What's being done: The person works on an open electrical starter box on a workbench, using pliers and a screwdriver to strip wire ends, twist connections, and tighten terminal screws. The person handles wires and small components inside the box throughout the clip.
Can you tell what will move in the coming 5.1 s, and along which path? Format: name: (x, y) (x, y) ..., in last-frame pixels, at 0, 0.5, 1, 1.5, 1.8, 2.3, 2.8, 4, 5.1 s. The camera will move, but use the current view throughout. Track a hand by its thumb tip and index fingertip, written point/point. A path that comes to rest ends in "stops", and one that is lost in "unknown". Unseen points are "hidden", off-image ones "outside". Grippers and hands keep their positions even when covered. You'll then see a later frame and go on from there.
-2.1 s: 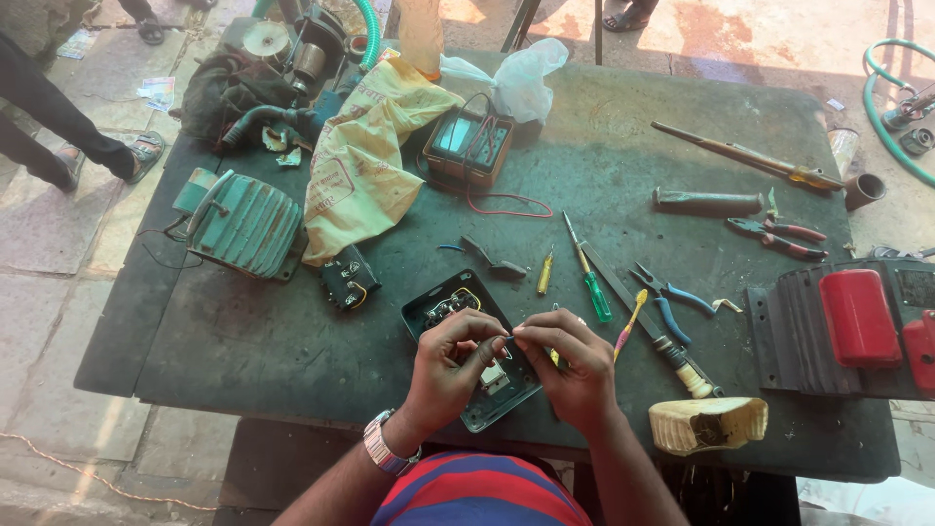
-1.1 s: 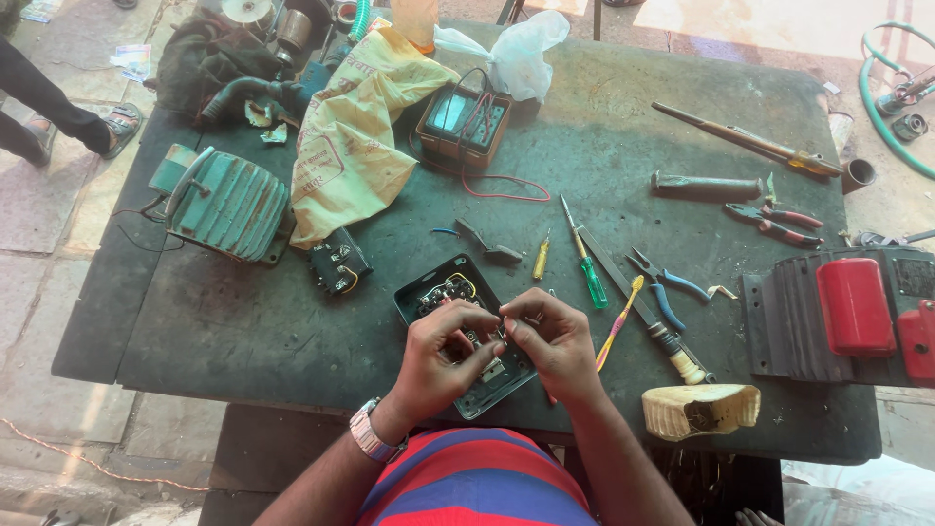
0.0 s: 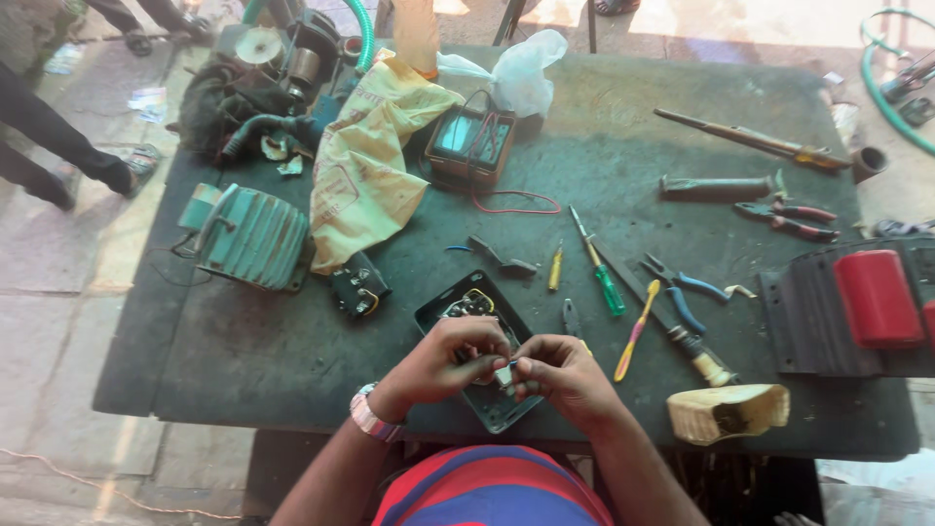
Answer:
green-handled screwdriver: (598, 264) (598, 264) (598, 264) (598, 264) (598, 264) (598, 264) (598, 264) (598, 264) (544, 292)
left hand: (506, 366)/(504, 364) (476, 331)/(467, 326) (477, 331)/(466, 329) (464, 375)/(427, 318) (442, 348)/(433, 289) (492, 323)/(484, 317) (489, 322)/(483, 320) (493, 317)/(465, 289) (503, 320)/(444, 262)
right hand: (526, 361)/(518, 362) (500, 324)/(499, 316) (495, 322)/(496, 315) (492, 318)/(495, 315) (505, 317)/(508, 311) (505, 319)/(509, 311) (504, 318)/(509, 312) (542, 287)/(543, 274) (576, 300)/(588, 262)

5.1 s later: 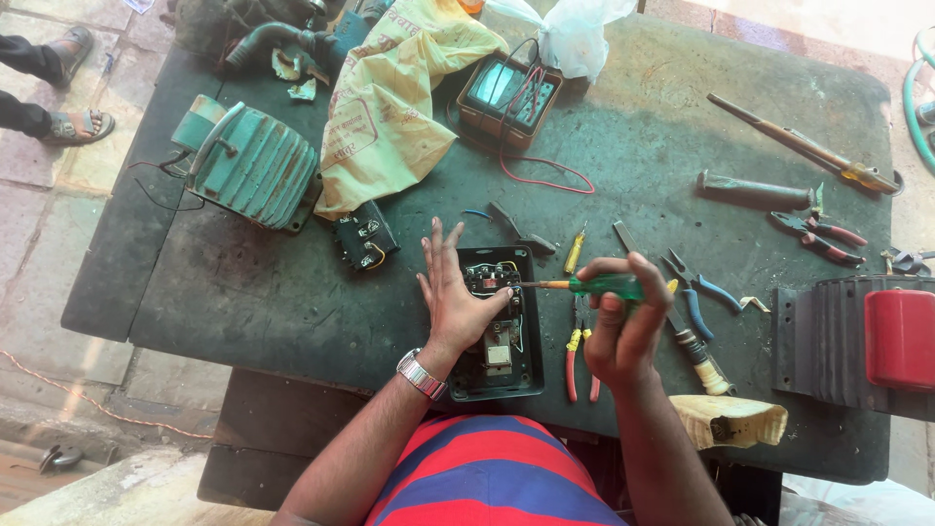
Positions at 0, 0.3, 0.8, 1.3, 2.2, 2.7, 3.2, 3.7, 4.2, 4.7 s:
green-handled screwdriver: (581, 285) (575, 286) (570, 289) (545, 292) (548, 288) (543, 280) (537, 278) (539, 278) (532, 285) hidden
right hand: (608, 295)/(631, 257) (598, 293)/(621, 259) (571, 304)/(604, 283) (563, 316)/(563, 272) (568, 285)/(569, 252) (561, 270)/(566, 241) (566, 275)/(557, 235) (572, 258)/(573, 230) (566, 276)/(537, 255) (552, 289)/(543, 297)

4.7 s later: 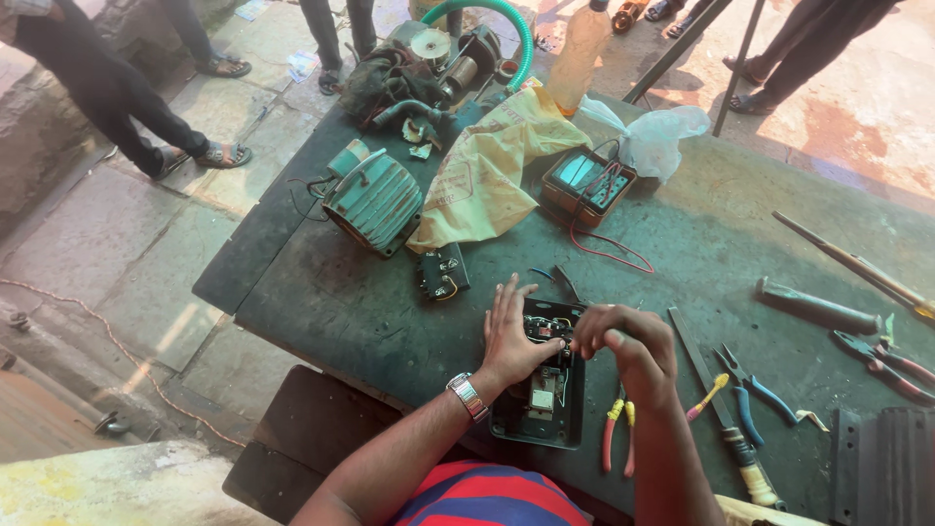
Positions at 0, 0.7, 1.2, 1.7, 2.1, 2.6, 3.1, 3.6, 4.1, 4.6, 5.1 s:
black open starter box: (542, 373) (542, 373) (542, 373) (542, 373) (542, 373) (542, 373) (542, 373) (538, 386) (549, 401) stops
green-handled screwdriver: hidden hidden hidden hidden hidden hidden hidden (630, 465) (627, 386) (669, 437) (677, 453)
left hand: (568, 341)/(536, 276) (615, 351)/(613, 284) (630, 329)/(642, 306) (647, 351)/(673, 314) (663, 344)/(656, 291) (646, 330)/(658, 323) (618, 310)/(635, 299) (523, 311)/(515, 311) (516, 370)/(510, 363) (531, 370)/(525, 370) (537, 372)/(532, 368)
right hand: (609, 339)/(598, 348) (600, 315)/(586, 336) (594, 309)/(582, 307) (628, 307)/(610, 327) (614, 309)/(595, 306) (608, 325)/(611, 310) (674, 336)/(658, 354) (584, 415)/(590, 408) (604, 364)/(609, 360) (633, 393)/(629, 385) (641, 407)/(636, 400)

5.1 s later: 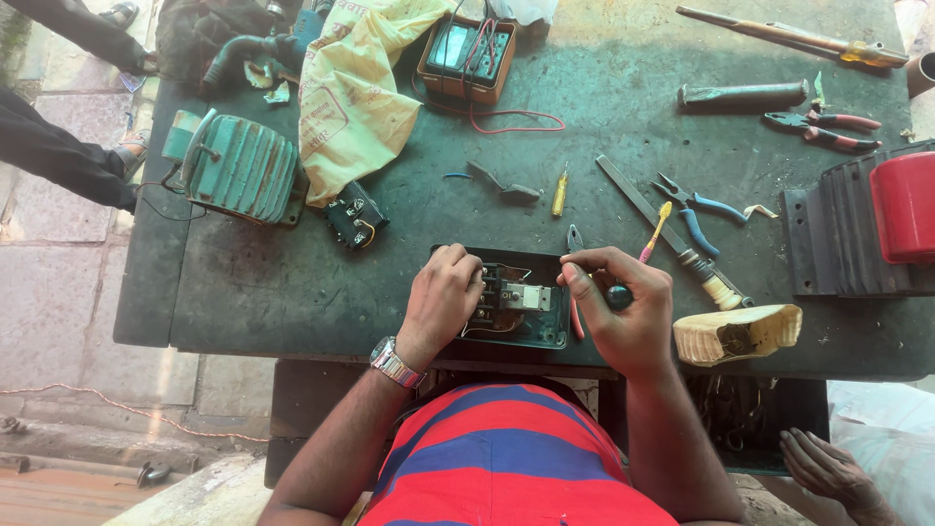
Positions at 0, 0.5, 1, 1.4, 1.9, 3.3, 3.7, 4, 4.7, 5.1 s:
green-handled screwdriver: (618, 297) (661, 310) (560, 264) (557, 263) (560, 262) (552, 255) (549, 256) (551, 257) (563, 260) (564, 245)
left hand: (480, 273)/(475, 272) (476, 274)/(479, 258) (477, 270)/(483, 255) (475, 277)/(474, 270) (478, 277)/(475, 270) (476, 272)/(477, 265) (480, 274)/(476, 269) (478, 274)/(476, 269) (480, 272)/(477, 263) (485, 276)/(484, 264)
right hand: (572, 268)/(567, 263) (608, 268)/(600, 264) (627, 223)/(618, 241) (628, 225)/(619, 244) (635, 223)/(621, 243) (616, 250)/(627, 203) (596, 255)/(607, 215) (606, 258)/(609, 219) (599, 279)/(580, 249) (632, 250)/(564, 233)

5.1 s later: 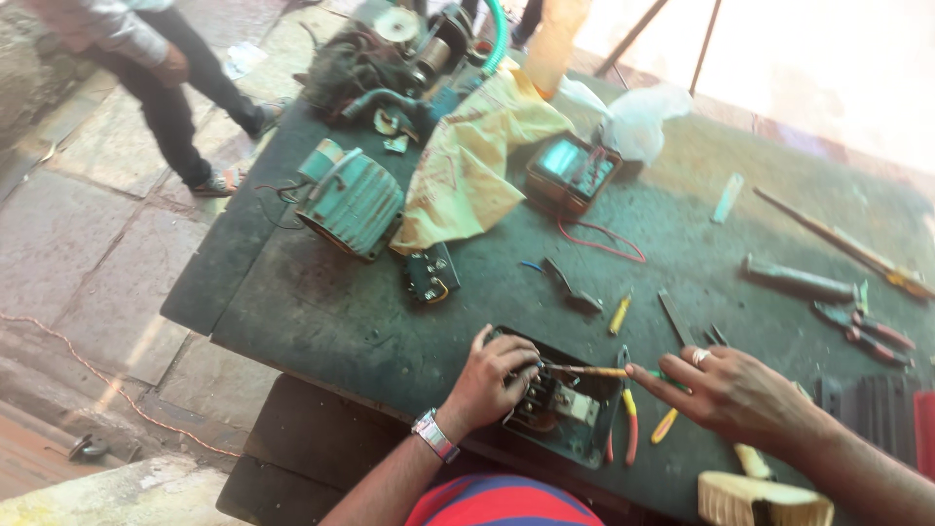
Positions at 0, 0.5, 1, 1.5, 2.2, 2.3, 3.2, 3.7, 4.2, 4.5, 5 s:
green-handled screwdriver: (622, 373) (631, 373) (627, 366) (616, 376) (615, 379) (613, 377) (620, 375) (605, 368) (617, 378) (627, 366) (645, 414)
left hand: (534, 373)/(536, 361) (535, 370)/(533, 365) (534, 370)/(534, 363) (535, 373)/(535, 366) (535, 372)/(535, 367) (535, 371)/(535, 364) (535, 368)/(535, 363) (534, 366)/(535, 359) (536, 369)/(537, 363) (517, 354)/(523, 340) (472, 380)/(484, 344)
right hand: (688, 400)/(626, 362) (654, 379)/(639, 357) (637, 365)/(622, 345) (673, 400)/(611, 366) (654, 408)/(623, 376) (673, 402)/(616, 368) (629, 393)/(612, 368) (628, 391)/(604, 366) (625, 393)/(614, 374) (645, 400)/(639, 365) (632, 439)/(638, 436)

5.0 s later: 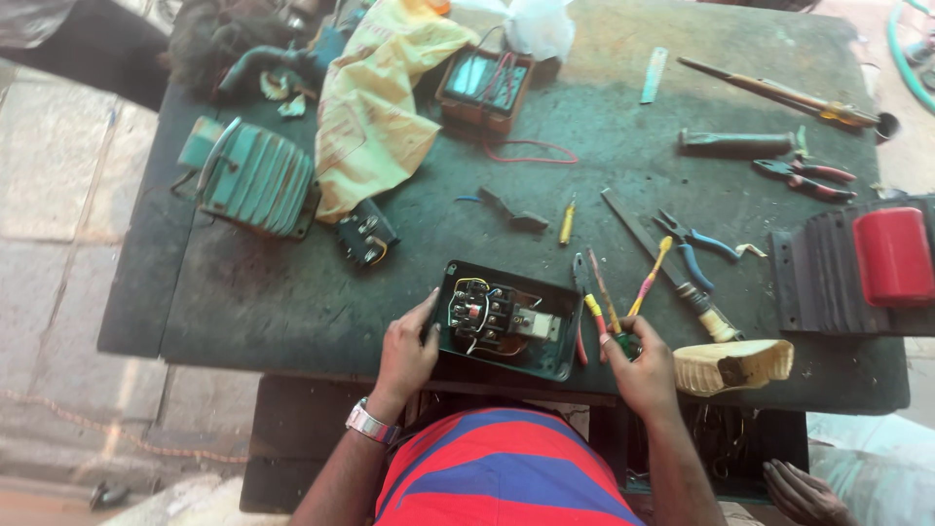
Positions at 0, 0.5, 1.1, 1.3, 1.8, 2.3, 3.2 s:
green-handled screwdriver: (612, 311) (633, 303) (626, 300) stops
dark tool drawer: (716, 450) (716, 450) (716, 450) (716, 450) (713, 445) (715, 437) (708, 408)
left hand: (436, 326)/(438, 288) (479, 257)/(499, 237) (492, 343)/(479, 362) (486, 331)/(476, 349) (468, 315)/(460, 318) (466, 315)/(459, 316) (475, 448)/(460, 442)
right hand: (604, 338)/(610, 333) (631, 339)/(636, 312) (610, 342)/(612, 330) (610, 409)/(607, 404) (679, 454)/(664, 465) (670, 444)/(682, 463) (589, 448)/(583, 434)

